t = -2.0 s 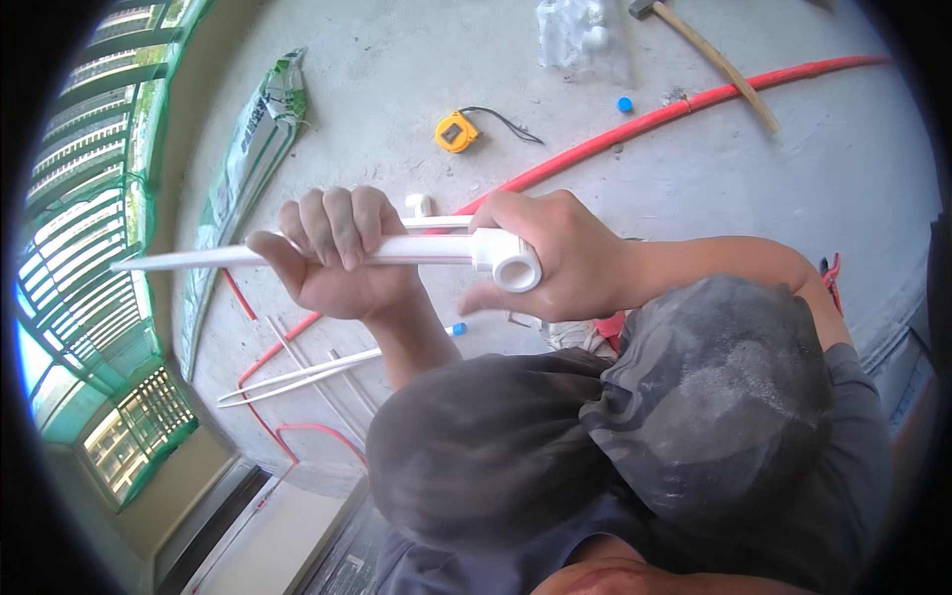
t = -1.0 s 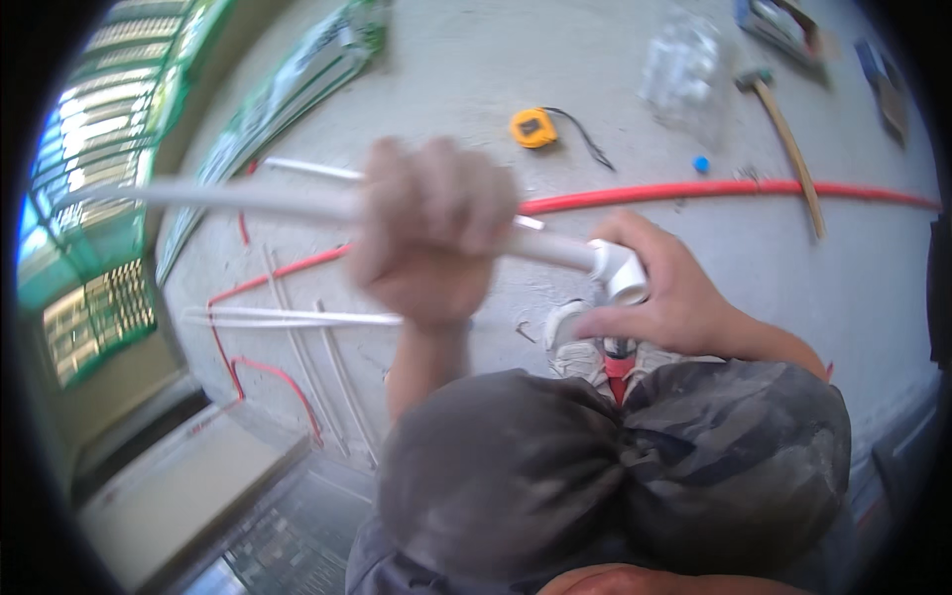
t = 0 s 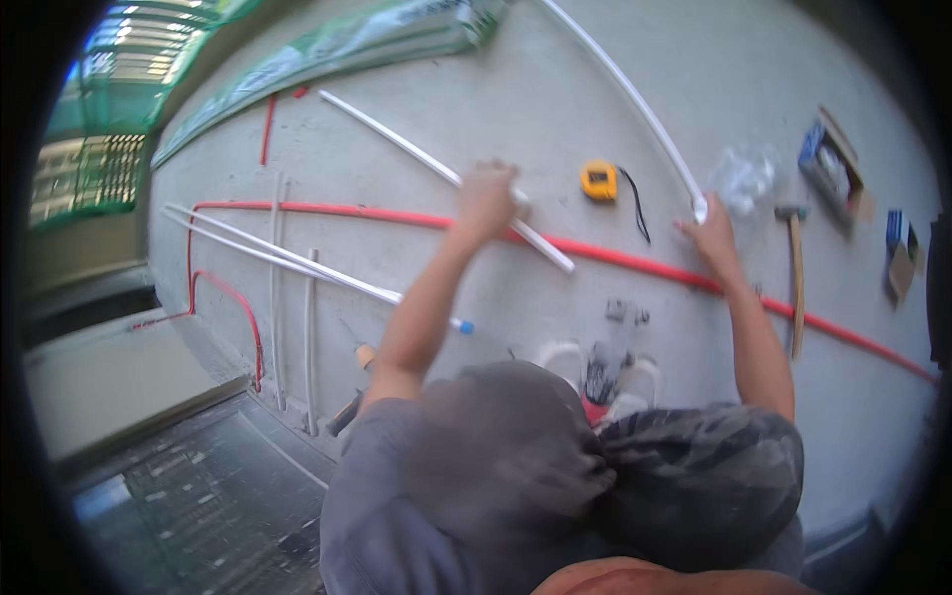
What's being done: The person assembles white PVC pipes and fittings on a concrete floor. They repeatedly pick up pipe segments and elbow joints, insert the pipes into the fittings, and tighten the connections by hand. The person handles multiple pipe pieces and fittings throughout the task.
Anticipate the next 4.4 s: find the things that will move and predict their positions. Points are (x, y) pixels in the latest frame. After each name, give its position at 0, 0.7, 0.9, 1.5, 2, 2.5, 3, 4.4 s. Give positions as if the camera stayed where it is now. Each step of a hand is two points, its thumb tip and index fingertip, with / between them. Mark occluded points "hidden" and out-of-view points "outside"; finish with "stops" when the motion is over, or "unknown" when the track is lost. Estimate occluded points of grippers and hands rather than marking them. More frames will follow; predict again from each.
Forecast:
white pipe with red stripe: (443, 171) (397, 207) (379, 218) (403, 222) (380, 245) (398, 256) (459, 247) (528, 279)
white elbow fitting: (514, 203) (513, 198) (523, 210) (627, 349) (628, 438) (636, 452) (645, 468) (658, 328)
left hand: (503, 198)/(514, 179) (435, 226)/(441, 225) (415, 226)/(417, 227) (458, 234)/(466, 205) (473, 238)/(463, 236) (475, 261)/(480, 246) (480, 270)/(500, 251) (561, 311)/(552, 303)
right hand: (676, 223)/(696, 206) (537, 211)/(512, 204) (521, 213)/(505, 203) (693, 336)/(645, 322) (630, 469)/(583, 449) (595, 326)/(585, 324) (683, 492)/(597, 467) (655, 335)/(648, 321)

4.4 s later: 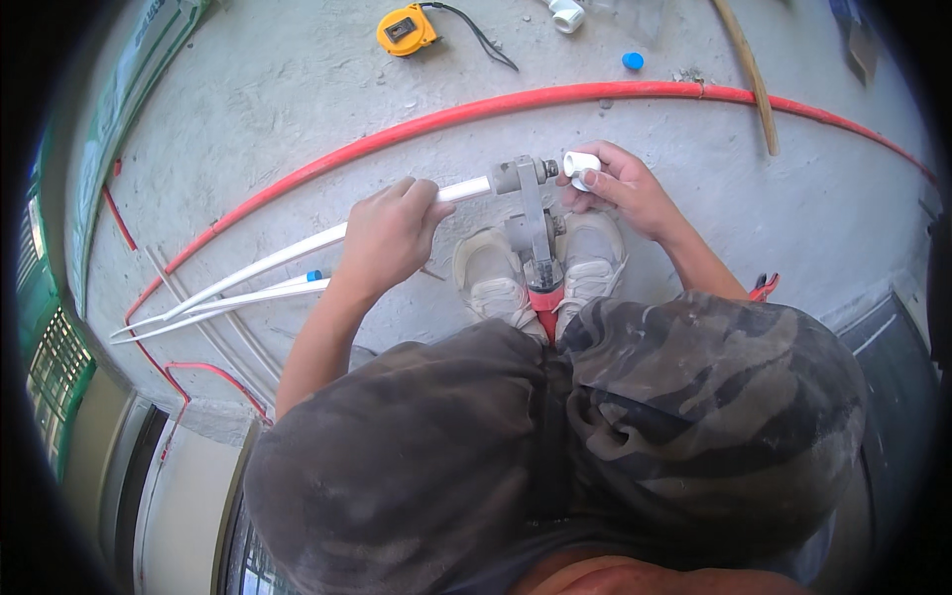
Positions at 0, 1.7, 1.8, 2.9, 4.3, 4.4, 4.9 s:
white pipe with red stripe: (327, 238) (545, 15) (525, 20) (590, 61) (182, 139) (216, 136) (242, 151)
white elbow fitting: (582, 168) (837, 98) (820, 80) (857, 95) hidden hidden (616, 64)
left hand: (444, 206)/(429, 201) (232, 202)/(233, 190) (272, 199)/(267, 177) (376, 255)/(364, 205) (233, 100)/(216, 124) (262, 114)/(246, 128) (250, 157)/(253, 155)
right hand: (583, 177)/(567, 160) (833, 96)/(833, 102) (824, 88)/(825, 94) (867, 96)/(855, 86) outside outside (539, 48)/(531, 0)

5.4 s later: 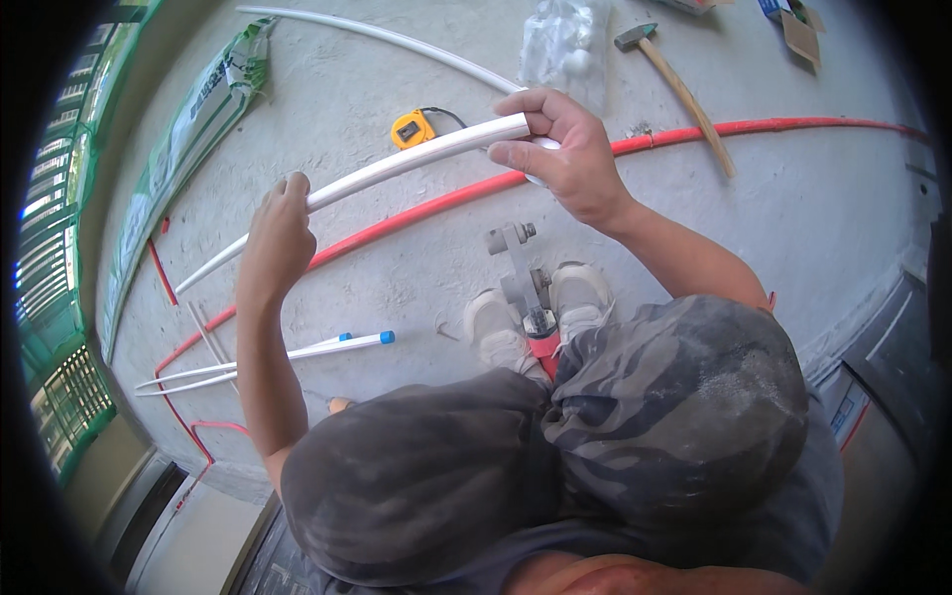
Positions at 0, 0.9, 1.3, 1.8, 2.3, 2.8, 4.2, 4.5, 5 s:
white pipe with red stripe: (305, 205) (306, 244) (285, 277) (295, 266) (320, 268) (264, 285) (267, 274) (250, 314) (261, 305)
white elbow fitting: (544, 146) (522, 208) (536, 212) (525, 216) (537, 212) (537, 214) (525, 244) (513, 257) (512, 263)
left hand: (295, 215)/(302, 203) (350, 237)/(353, 229) (359, 279)/(364, 256) (365, 284)/(381, 246) (410, 269)/(420, 251) (368, 268)/(355, 262) (377, 235)/(360, 244) (368, 251)/(342, 258) (397, 250)/(354, 261)
right hand: (497, 153)/(499, 114) (490, 238)/(460, 180) (539, 200)/(505, 193) (532, 197)/(499, 202) (533, 214)/(514, 203) (532, 218)/(517, 208) (521, 274)/(492, 232) (515, 296)/(476, 245) (512, 302)/(478, 251)

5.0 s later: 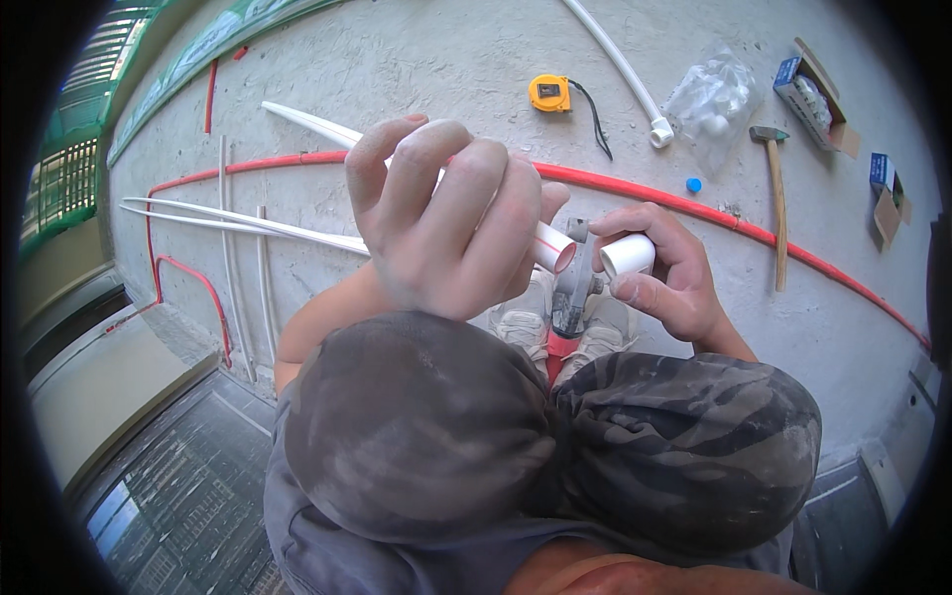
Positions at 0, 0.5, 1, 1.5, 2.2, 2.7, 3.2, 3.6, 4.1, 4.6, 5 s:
white pipe with red stripe: (379, 152) (392, 152) (414, 179) (407, 177) (417, 164) (426, 165) (419, 222) (420, 222) (429, 215) (439, 208) (441, 208)
white elbow fitting: (628, 257) (627, 276) (609, 280) (593, 249) (618, 281) (632, 309) (644, 335) (635, 276) (626, 250) (623, 253) (619, 256)
left hand: (560, 185)/(525, 168) (542, 188)/(525, 176) (491, 227)/(454, 230) (415, 215)/(353, 186) (504, 257)/(508, 153) (546, 224)/(526, 194) (519, 248)/(503, 231) (515, 246)/(495, 238) (520, 237)/(504, 226) (525, 237)/(510, 225) (522, 240)/(513, 228)
right hand: (615, 291)/(597, 231) (617, 320)/(591, 247) (556, 313)/(542, 270) (546, 306)/(503, 240) (575, 305)/(558, 262) (646, 236)/(648, 222) (675, 366)/(611, 317) (634, 295)/(624, 268) (619, 260)/(615, 248) (619, 260)/(614, 256) (615, 268)/(615, 260)

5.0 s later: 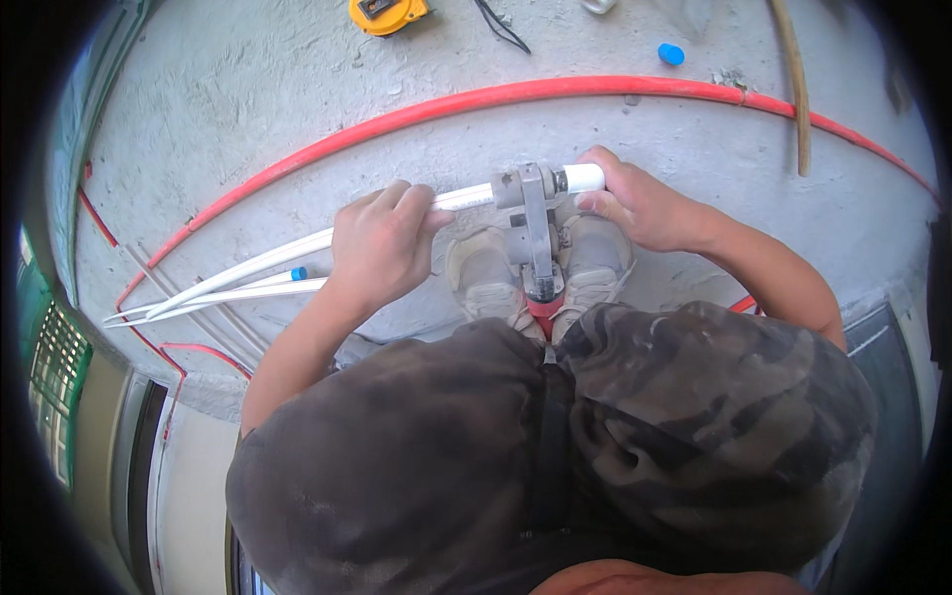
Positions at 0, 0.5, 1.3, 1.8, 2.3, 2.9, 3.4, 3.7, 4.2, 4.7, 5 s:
white elbow fitting: (583, 178) (582, 182) (578, 184) (579, 202) (580, 202) (579, 200) (580, 175) stops
left hand: (443, 216)/(427, 204) (453, 213)/(438, 204) (459, 213)/(442, 201) (460, 230)/(439, 228) (464, 227)/(439, 231) (462, 226)/(446, 223) (467, 204)/(445, 205) (467, 191)/(442, 193) stops
right hand: (582, 200)/(579, 182) (576, 207)/(578, 178) (574, 203)/(570, 201) (573, 231)/(577, 217) (572, 229)/(576, 214) (572, 228)/(576, 214) (569, 197)/(569, 193) (565, 188)/(569, 191) (565, 191)/(567, 194) (564, 187)/(565, 194) (567, 181)/(566, 189)

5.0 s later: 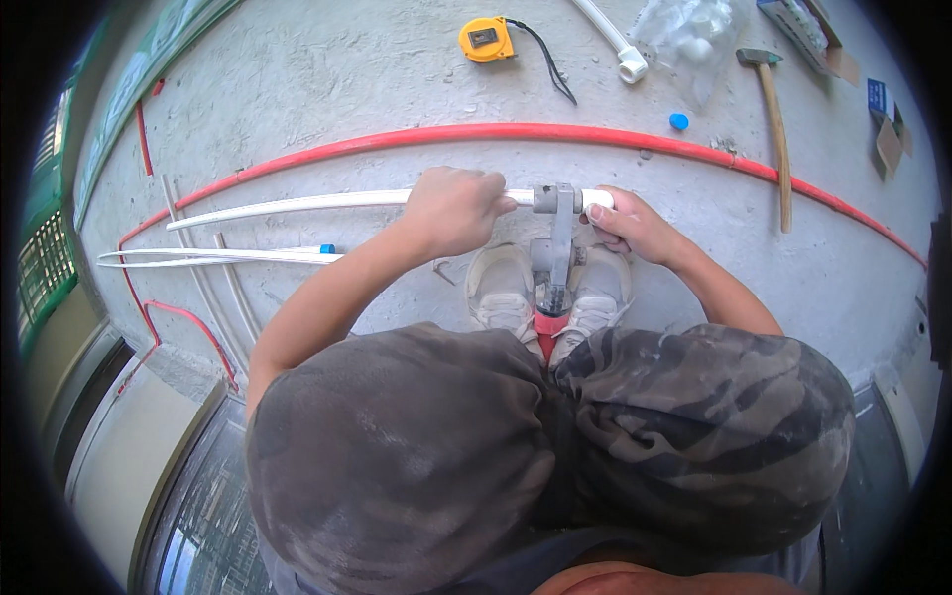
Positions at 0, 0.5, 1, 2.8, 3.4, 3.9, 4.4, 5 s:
white pipe with red stripe: (372, 198) (367, 200) (332, 223) (376, 236) (379, 236) (379, 235) (175, 138) (141, 363)
white elbow fitting: (597, 201) (596, 202) (599, 207) (656, 268) (656, 267) (660, 267) (699, 205) (597, 308)
left hand: (506, 204)/(484, 202) (502, 209)/(482, 201) (447, 217)/(428, 209) (563, 276)/(531, 259) (564, 279)/(543, 252) (565, 271)/(541, 251) unknown
right hand: (589, 206)/(585, 221) (591, 216)/(585, 206) (597, 212)/(589, 208) (622, 298)/(635, 240) (620, 298)/(637, 236) (623, 296)/(640, 237) (631, 268)/(656, 151) (528, 325)/(583, 273)

